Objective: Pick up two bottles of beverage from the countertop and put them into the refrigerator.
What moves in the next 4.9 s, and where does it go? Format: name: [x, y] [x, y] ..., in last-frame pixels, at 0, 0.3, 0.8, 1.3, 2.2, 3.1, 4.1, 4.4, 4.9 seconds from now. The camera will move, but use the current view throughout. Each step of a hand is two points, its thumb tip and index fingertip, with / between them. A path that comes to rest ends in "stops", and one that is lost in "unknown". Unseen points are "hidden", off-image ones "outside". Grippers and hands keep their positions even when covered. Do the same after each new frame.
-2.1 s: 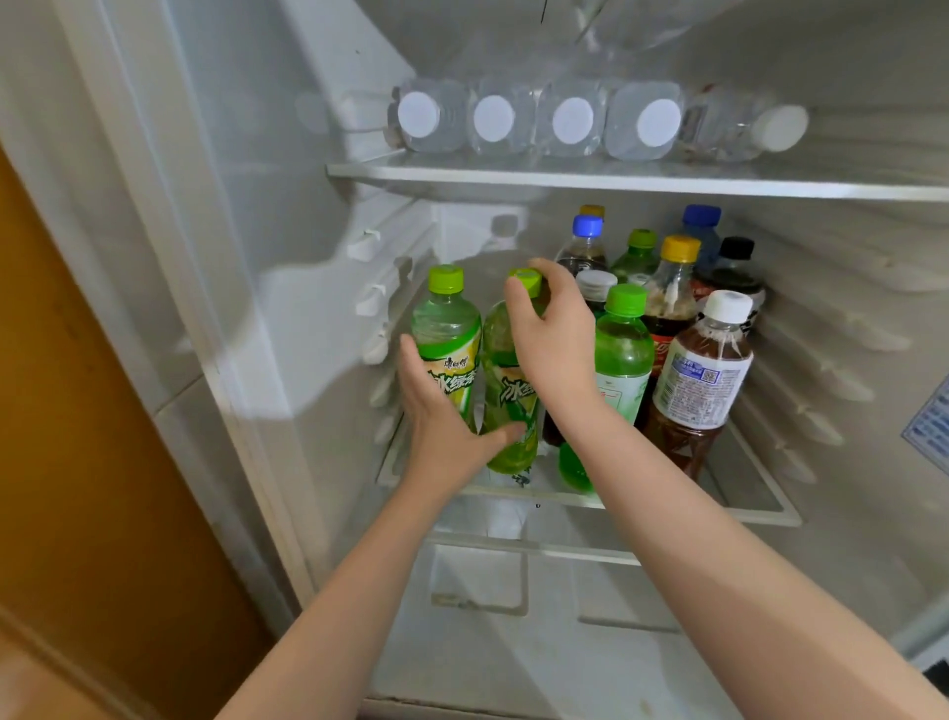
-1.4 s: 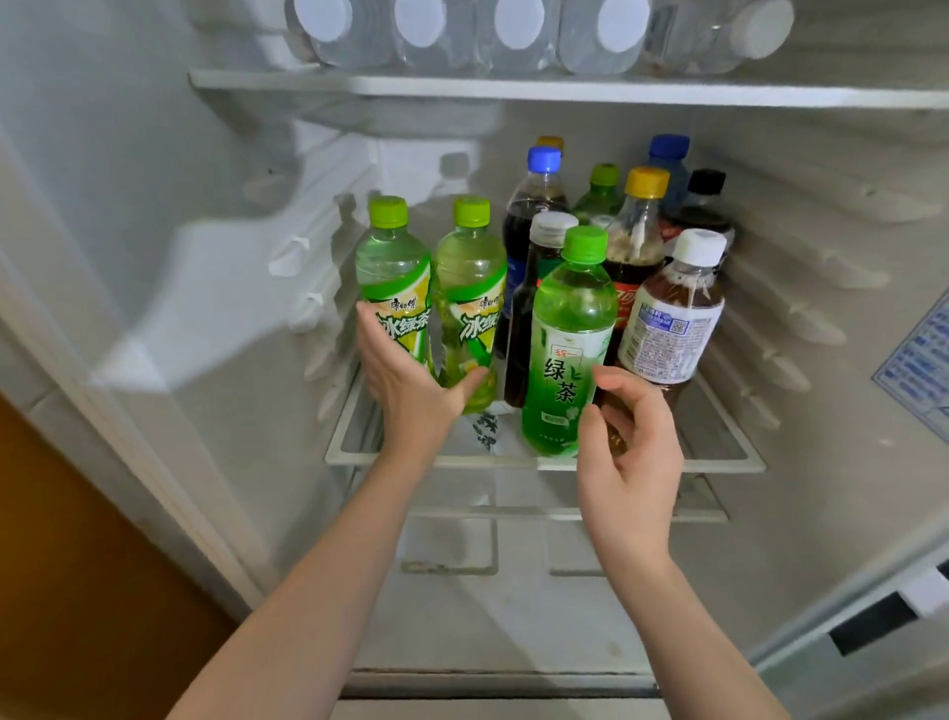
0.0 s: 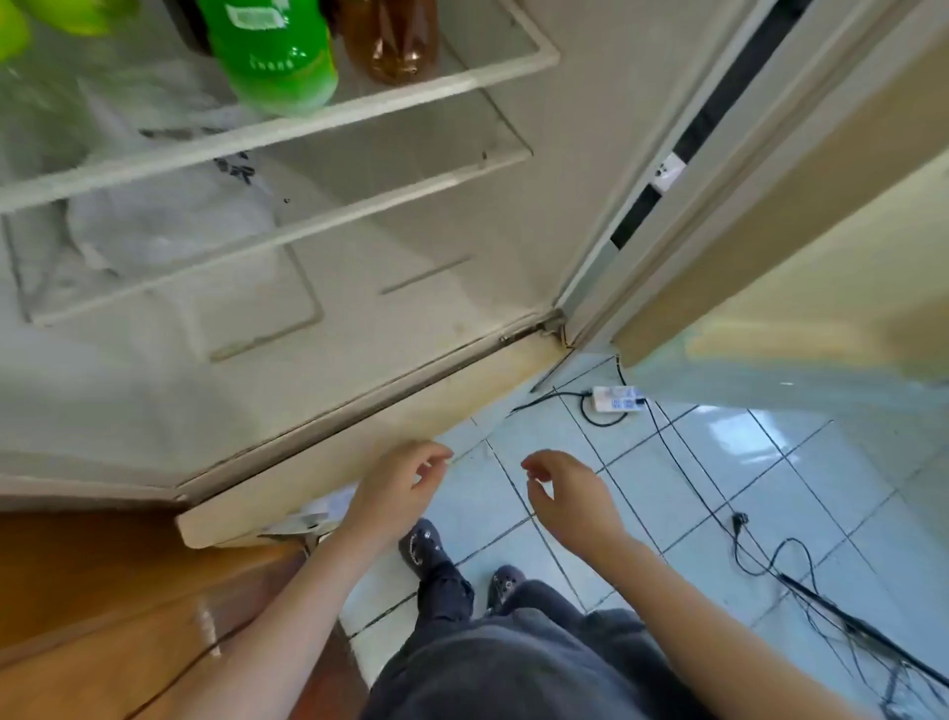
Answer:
left hand: [442, 460]/[451, 452] [447, 637]/[442, 650] outside outside outside unknown
right hand: [534, 475]/[522, 458] [624, 699]/[616, 684] outside outside outside unknown

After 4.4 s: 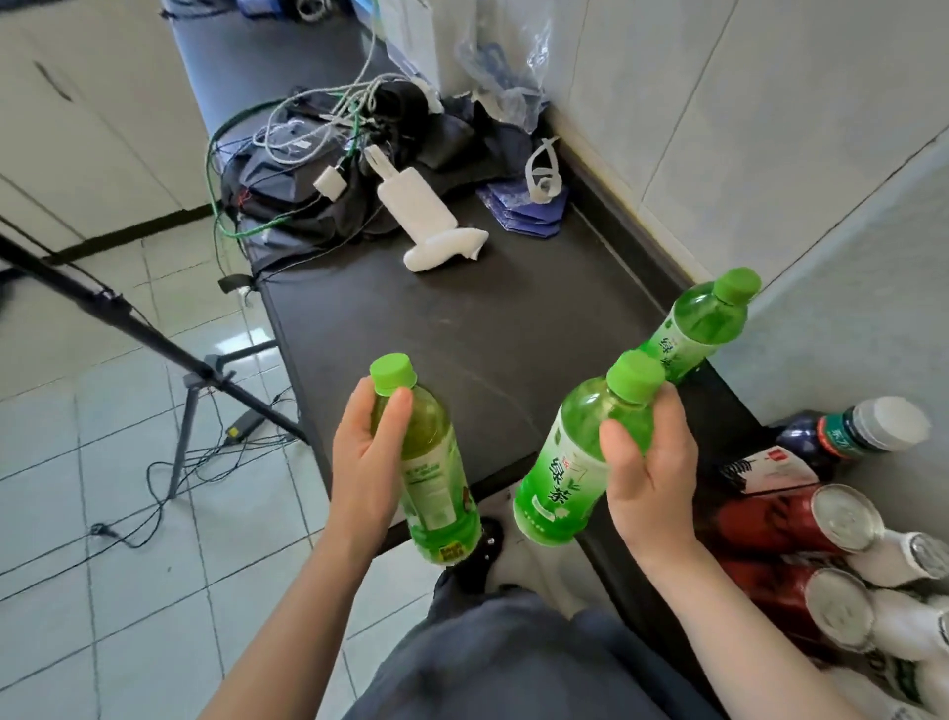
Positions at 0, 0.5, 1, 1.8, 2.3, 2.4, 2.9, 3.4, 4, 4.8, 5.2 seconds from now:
green tea bottle with white-green label, amber tea: [429, 469] outside outside outside hidden hidden hidden hidden hidden hidden hidden
green tea bottle with white-green label: [581, 453] [389, 611] outside outside hidden hidden hidden hidden hidden hidden hidden
left hand: [410, 391]/[420, 395] outside/[163, 702] outside unknown
right hand: [606, 419]/[611, 395] [362, 566]/[358, 558] outside unknown

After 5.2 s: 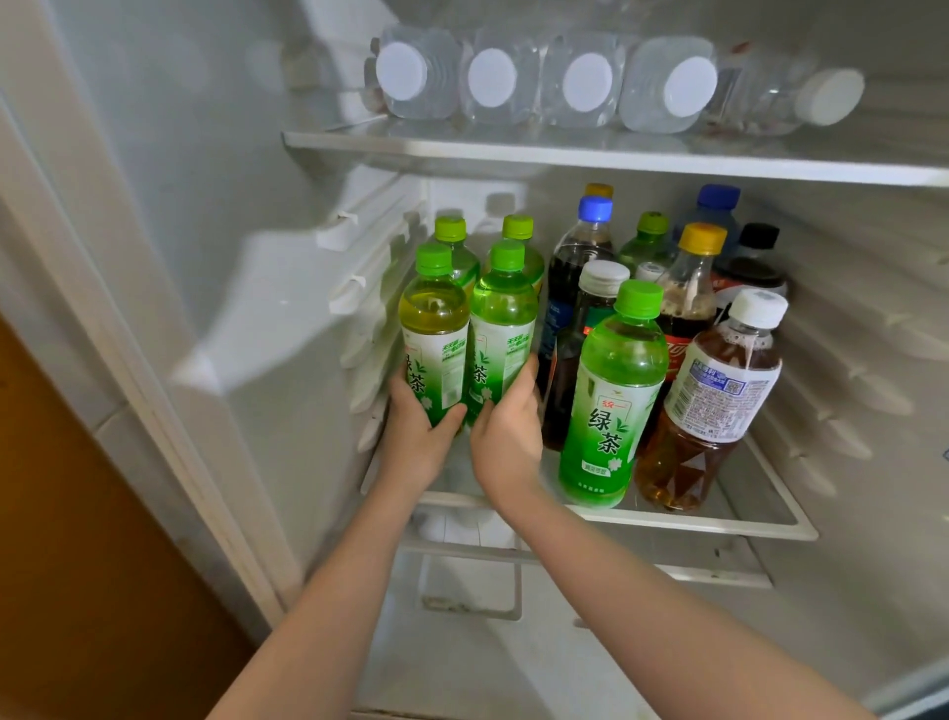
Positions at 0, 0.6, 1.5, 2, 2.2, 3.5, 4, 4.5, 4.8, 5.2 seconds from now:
left hand: [462, 409]/[411, 356] [457, 406]/[418, 345] outside outside unknown
right hand: [492, 396]/[537, 351] [491, 398]/[522, 348] outside unknown

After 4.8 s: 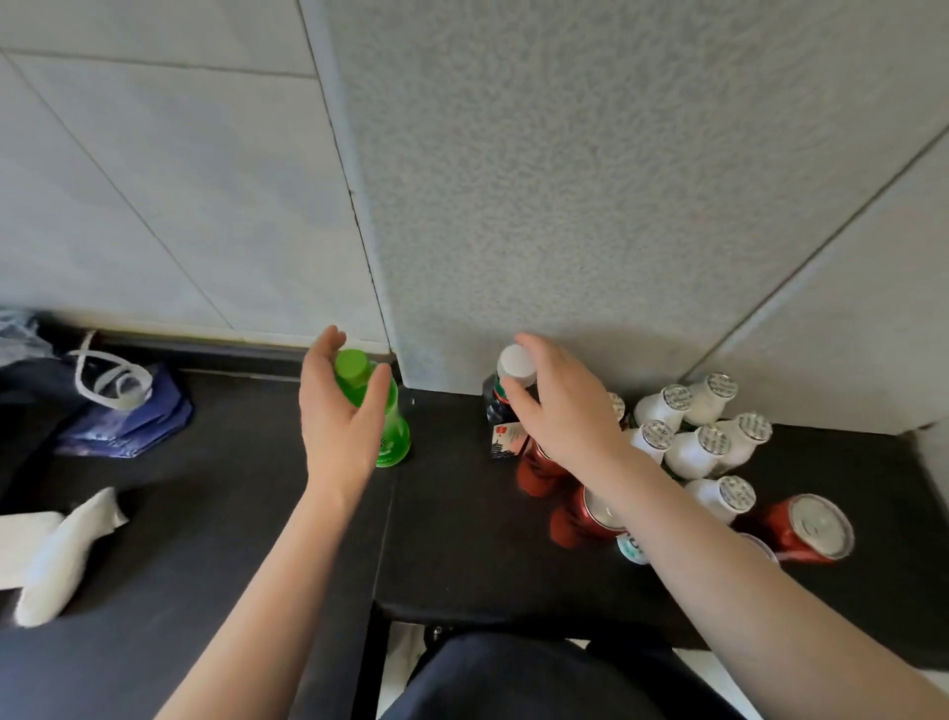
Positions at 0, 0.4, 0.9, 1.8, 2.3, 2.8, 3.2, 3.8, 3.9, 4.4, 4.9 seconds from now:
green tea bottle with white-green label: [378, 414] [377, 411] [358, 428] outside outside hidden hidden hidden hidden hidden hidden
dark tea bottle with white cap: [507, 407] [504, 398] [484, 401] outside outside hidden hidden hidden hidden hidden hidden
left hand: [380, 367]/[335, 328] [378, 368]/[345, 327] [314, 378]/[318, 368] outside unknown
right hand: [506, 372]/[518, 331] [491, 359]/[502, 315] [463, 365]/[478, 342] outside unknown

